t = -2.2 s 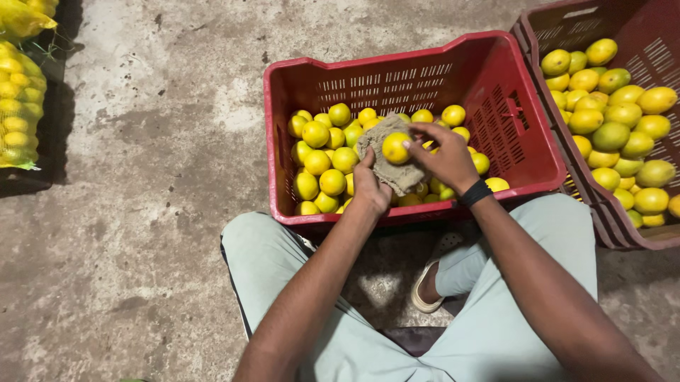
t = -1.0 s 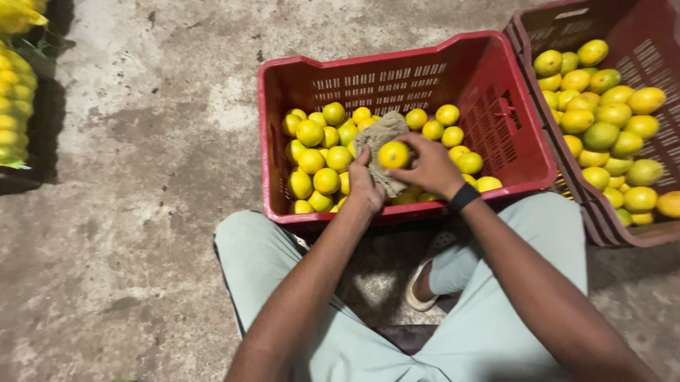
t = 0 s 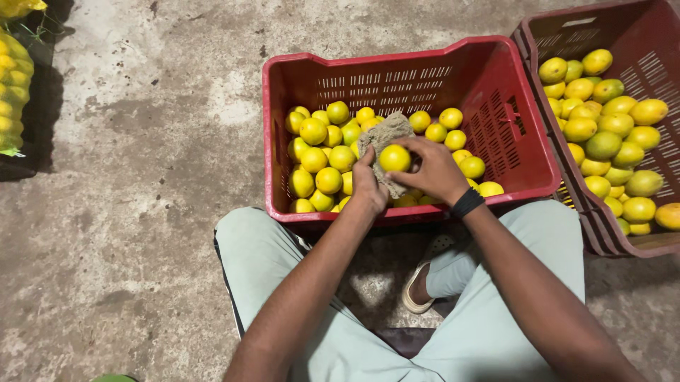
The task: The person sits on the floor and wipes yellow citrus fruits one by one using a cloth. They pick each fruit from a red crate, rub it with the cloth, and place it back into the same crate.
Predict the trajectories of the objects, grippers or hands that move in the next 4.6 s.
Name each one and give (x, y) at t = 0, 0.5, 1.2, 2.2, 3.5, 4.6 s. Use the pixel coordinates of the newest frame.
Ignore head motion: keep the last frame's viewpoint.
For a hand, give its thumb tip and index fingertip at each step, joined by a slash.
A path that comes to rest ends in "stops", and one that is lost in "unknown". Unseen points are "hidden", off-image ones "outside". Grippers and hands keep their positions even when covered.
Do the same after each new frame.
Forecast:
left hand: (370, 143)/(393, 139) (370, 143)/(399, 145) (366, 144)/(377, 139) (363, 147)/(382, 142) (368, 144)/(390, 140) (356, 148)/(370, 139)
right hand: (390, 176)/(394, 143) (392, 175)/(395, 146) (397, 153)/(402, 136) (386, 169)/(391, 137) (399, 154)/(402, 140) (387, 158)/(398, 132)

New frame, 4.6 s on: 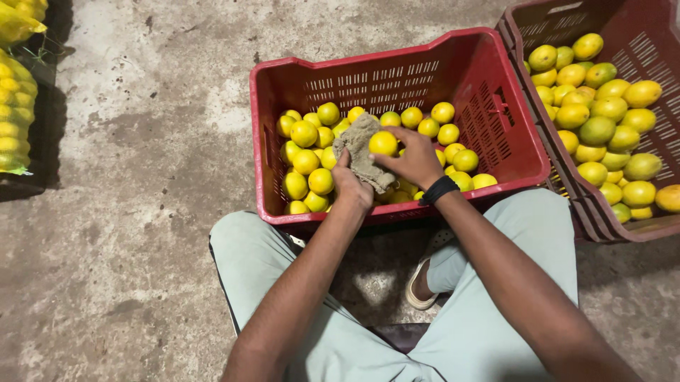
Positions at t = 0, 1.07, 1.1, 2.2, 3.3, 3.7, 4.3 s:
yellow citrus fruit: (382, 144) (378, 148) (375, 150) (377, 142) (366, 147) (368, 149) (384, 139)

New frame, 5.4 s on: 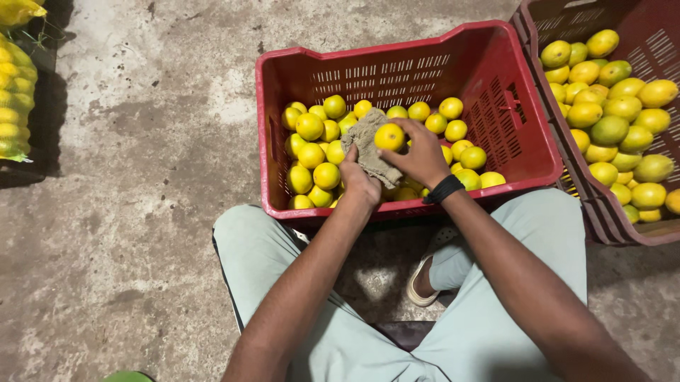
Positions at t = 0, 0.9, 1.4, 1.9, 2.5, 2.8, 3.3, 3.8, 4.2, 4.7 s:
yellow citrus fruit: (389, 138) (385, 138) (379, 144) (379, 145) (376, 144) (369, 156) (374, 148) (382, 140) (378, 153) (376, 152)
right hand: (379, 152)/(390, 121) (382, 141)/(392, 119) (373, 159)/(375, 126) (373, 156)/(376, 125) (376, 153)/(384, 130) (371, 164)/(373, 137) (374, 156)/(378, 129) (379, 156)/(385, 123) (372, 169)/(375, 135) (375, 171)/(375, 139)

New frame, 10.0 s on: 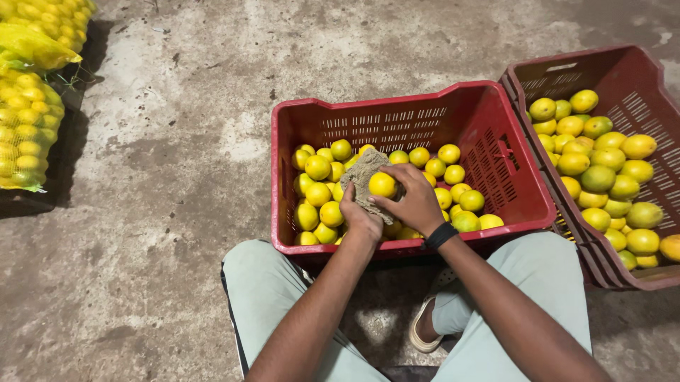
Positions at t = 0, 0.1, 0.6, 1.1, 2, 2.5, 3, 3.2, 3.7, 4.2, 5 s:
grey-beige wiping cloth: (367, 183) (367, 183) (366, 185) (377, 186) (361, 177) (363, 179) (380, 181) (378, 180) (378, 180) (377, 177) (380, 183)
yellow citrus fruit: (382, 186) (382, 187) (381, 190) (563, 114) hidden hidden hidden hidden hidden hidden hidden
greenish-yellow citrus fruit: hidden hidden hidden hidden hidden (418, 151) (391, 176) (383, 190) (384, 185) (382, 179) (380, 194)
left hand: (349, 183)/(364, 173) (349, 183)/(363, 171) (348, 184)/(364, 173) (347, 183)/(363, 173) (335, 171)/(351, 164) (334, 178)/(350, 166) (358, 177)/(378, 167) (357, 177)/(375, 166) (359, 180)/(376, 172) (356, 176)/(372, 164) (360, 186)/(381, 180)
right hand: (372, 201)/(381, 169) (373, 201)/(381, 170) (374, 202)/(382, 175) (584, 133)/(528, 104) (390, 179)/(391, 164) (411, 159)/(423, 140) (388, 193)/(394, 158) (385, 207)/(385, 174) (381, 198)/(385, 170) (381, 198)/(385, 164) (378, 212)/(378, 172)

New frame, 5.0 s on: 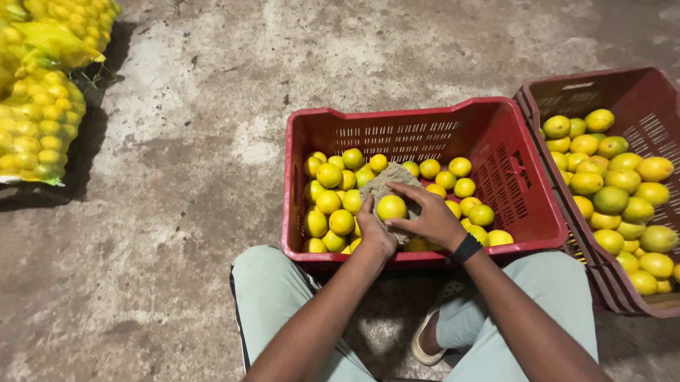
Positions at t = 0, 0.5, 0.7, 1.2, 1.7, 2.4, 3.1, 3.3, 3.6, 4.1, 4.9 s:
greenish-yellow citrus fruit: (391, 208) (389, 210) (392, 200) (388, 202) (390, 198) (390, 202) (393, 191) (401, 199) (396, 192) (392, 195) (388, 207)
left hand: (370, 197)/(391, 192) (366, 196)/(388, 194) (365, 199)/(384, 191) (359, 196)/(378, 187) (360, 194)/(379, 185) (360, 193)/(378, 184) (362, 190)/(379, 182) (364, 189)/(381, 181) (363, 192)/(382, 183) (364, 193)/(383, 186) (362, 194)/(382, 189)
right hand: (388, 226)/(390, 186) (384, 225)/(383, 191) (390, 204)/(396, 179) (396, 204)/(395, 187) (396, 198)/(400, 176) (388, 220)/(390, 187) (395, 200)/(402, 170) (391, 213)/(396, 181) (398, 199)/(403, 173) (401, 198)/(403, 175) (389, 225)/(384, 192)

